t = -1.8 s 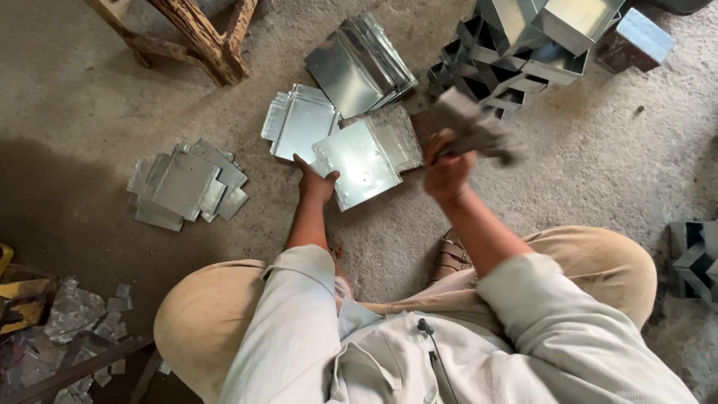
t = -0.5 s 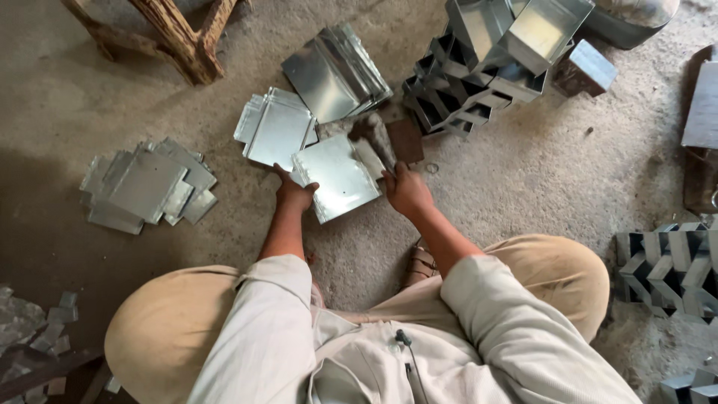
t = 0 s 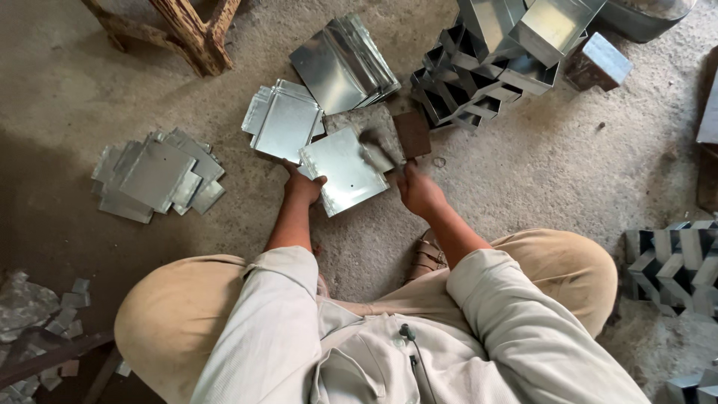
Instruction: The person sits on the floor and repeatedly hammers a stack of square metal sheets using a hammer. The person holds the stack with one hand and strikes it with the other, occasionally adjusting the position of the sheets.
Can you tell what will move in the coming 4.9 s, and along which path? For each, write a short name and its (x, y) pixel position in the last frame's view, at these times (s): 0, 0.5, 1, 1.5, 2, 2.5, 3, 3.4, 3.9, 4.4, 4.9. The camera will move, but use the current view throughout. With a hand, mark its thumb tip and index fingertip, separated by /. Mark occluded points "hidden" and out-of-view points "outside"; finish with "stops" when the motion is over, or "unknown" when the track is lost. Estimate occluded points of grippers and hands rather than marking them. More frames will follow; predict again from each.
metal hammer: (384, 150) (410, 138) (435, 125) (428, 109) (397, 101) (399, 93) (395, 91) (377, 124) (382, 128) (386, 132) (396, 146)
notched square metal sheet: (344, 171) (348, 166) (346, 168) (346, 170) (344, 171) (340, 170) (333, 168) (330, 160) (324, 158) (323, 156) (317, 155)
left hand: (324, 178)/(279, 157) (328, 176)/(291, 147) (325, 177)/(287, 148) (324, 179)/(284, 152) (322, 180)/(281, 154) (319, 179)/(274, 160) (311, 174)/(264, 160) (306, 168)/(261, 157) (297, 166)/(256, 164) (295, 167)/(257, 166) (279, 165)/(267, 166)
right hand: (402, 166)/(409, 159) (404, 164)/(408, 160) (409, 148)/(416, 141) (405, 141)/(414, 132) (394, 143)/(399, 131) (393, 141)/(401, 127) (402, 141)/(407, 128) (398, 163)/(401, 146) (400, 169)/(403, 155) (402, 171)/(405, 156) (409, 180)/(412, 156)

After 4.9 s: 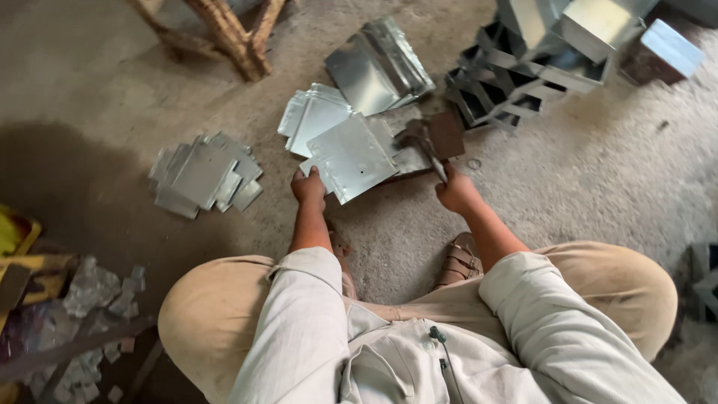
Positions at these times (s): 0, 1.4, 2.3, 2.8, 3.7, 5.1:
metal hammer: (429, 149) (426, 163) (426, 163) (426, 163) (486, 146) (416, 154)
notched square metal sheet: (351, 158) (167, 175) stops
notched square metal sheet: (317, 123) (317, 123) (311, 132) (309, 107) (363, 160) (351, 145)
left hand: (313, 167)/(303, 169) (323, 166)/(331, 171) (319, 163)/(309, 164) (277, 135)/(278, 134) (334, 168)/(321, 176) (344, 158)/(313, 161)
right hand: (442, 184)/(445, 159) (445, 178)/(445, 177) (435, 169)/(438, 170) (431, 181)/(445, 171) (461, 154)/(465, 167) (431, 164)/(433, 156)

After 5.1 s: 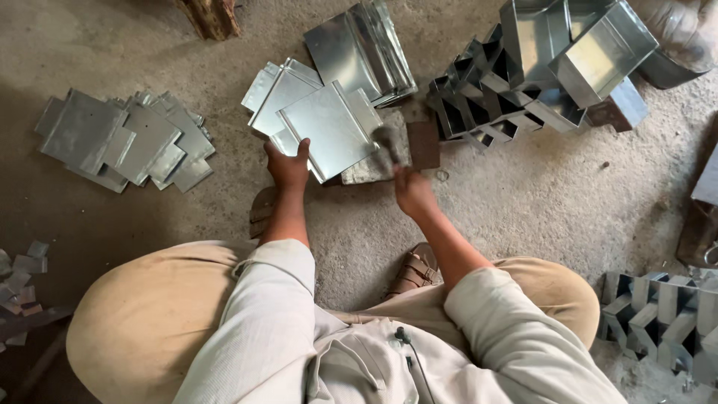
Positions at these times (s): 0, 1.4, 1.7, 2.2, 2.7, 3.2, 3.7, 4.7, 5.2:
metal hammer: (393, 153) (443, 123) (395, 162) (435, 162) (458, 172) (461, 158) (460, 122) (405, 117) (404, 135)
notched square metal sheet: (326, 131) (328, 136) (332, 133) (335, 135) (334, 138) (333, 139) (333, 140) (336, 143) (341, 149)
right hand: (408, 166)/(408, 157) (439, 155)/(436, 159) (412, 171)/(410, 169) (420, 164)/(417, 156) (431, 169)/(421, 160) (441, 175)/(431, 159) (436, 156)/(434, 161) (406, 149)/(410, 160) (403, 154)/(412, 160)

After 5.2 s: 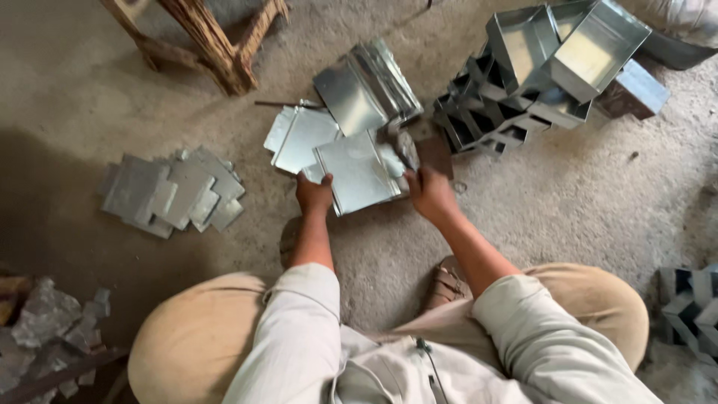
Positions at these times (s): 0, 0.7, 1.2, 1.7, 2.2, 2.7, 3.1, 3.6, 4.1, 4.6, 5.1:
metal hammer: (406, 150) (427, 113) (417, 135) (408, 143) (399, 163) (405, 157) (502, 132) (509, 101) (433, 104) (421, 134) (404, 163)
right hand: (408, 168)/(418, 173) (429, 151)/(432, 156) (419, 164)/(426, 167) (415, 174)/(424, 174) (415, 179)/(421, 171) (418, 187)/(423, 174) (451, 159)/(457, 157) (465, 143)/(470, 148) (440, 153)/(443, 147) (431, 169)/(437, 158) (428, 186)/(432, 169)

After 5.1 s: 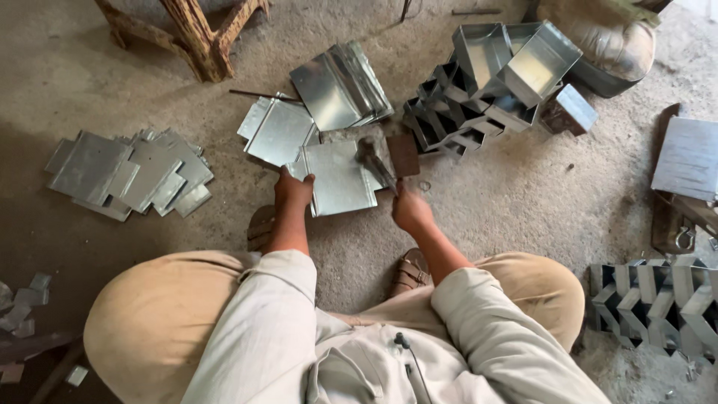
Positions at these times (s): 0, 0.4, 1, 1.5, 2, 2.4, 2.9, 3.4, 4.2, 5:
metal hammer: (378, 165) (531, 133) (495, 113) (451, 83) (386, 123) (380, 152) (408, 175) (443, 121) (399, 146) (377, 165)
notched square metal sheet: (339, 177) (340, 179) (342, 179) (339, 181) (339, 185) (336, 187) (344, 190) (322, 125) (336, 155) (341, 153)
left hand: (313, 177)/(284, 167) (314, 177)/(286, 166) (316, 177)/(286, 163) (312, 180)/(279, 164) (312, 183)/(280, 167) (310, 183)/(280, 170) (307, 173)/(300, 177) (299, 131)/(288, 133) (303, 183)/(313, 170) (328, 170)/(289, 156)
right hand: (399, 187)/(404, 171) (439, 146)/(445, 142) (431, 144)/(436, 144) (424, 143)/(431, 136) (402, 169)/(408, 152) (398, 188)/(401, 171) (411, 205)/(418, 198) (423, 179)/(422, 180) (392, 171)/(402, 171) (381, 187)/(389, 182)

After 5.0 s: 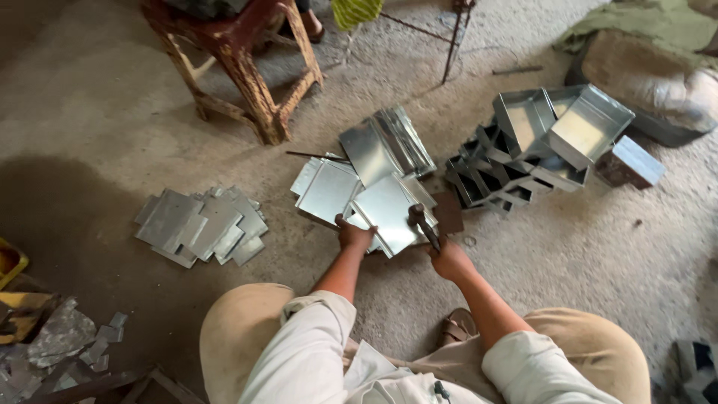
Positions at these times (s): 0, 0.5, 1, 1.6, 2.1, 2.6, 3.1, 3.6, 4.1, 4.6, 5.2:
metal hammer: (425, 226) (428, 229) (424, 232) (521, 239) (446, 195) (429, 202) (434, 192) (417, 199) (412, 210) (405, 220) (413, 204)
notched square metal sheet: (389, 213) (394, 219) (389, 218) (359, 217) (358, 213) (364, 213) (362, 213) (366, 211) (364, 217) stops
left hand: (377, 229)/(340, 216) (383, 235)/(354, 200) (380, 239)/(354, 201) (346, 241)/(327, 208) (345, 237)/(326, 205) (352, 237)/(331, 205) (350, 236)/(332, 203) (352, 232)/(336, 199) (349, 238)/(337, 207) stops
right hand: (429, 248)/(437, 242) (432, 250)/(440, 250) (428, 253)/(434, 247) (481, 255)/(469, 248) (446, 222)/(442, 231) (431, 227)/(434, 237) (438, 219)/(439, 233) (423, 217)/(427, 231) (419, 224)/(424, 235) (413, 231)/(420, 237) (413, 221)/(422, 230)

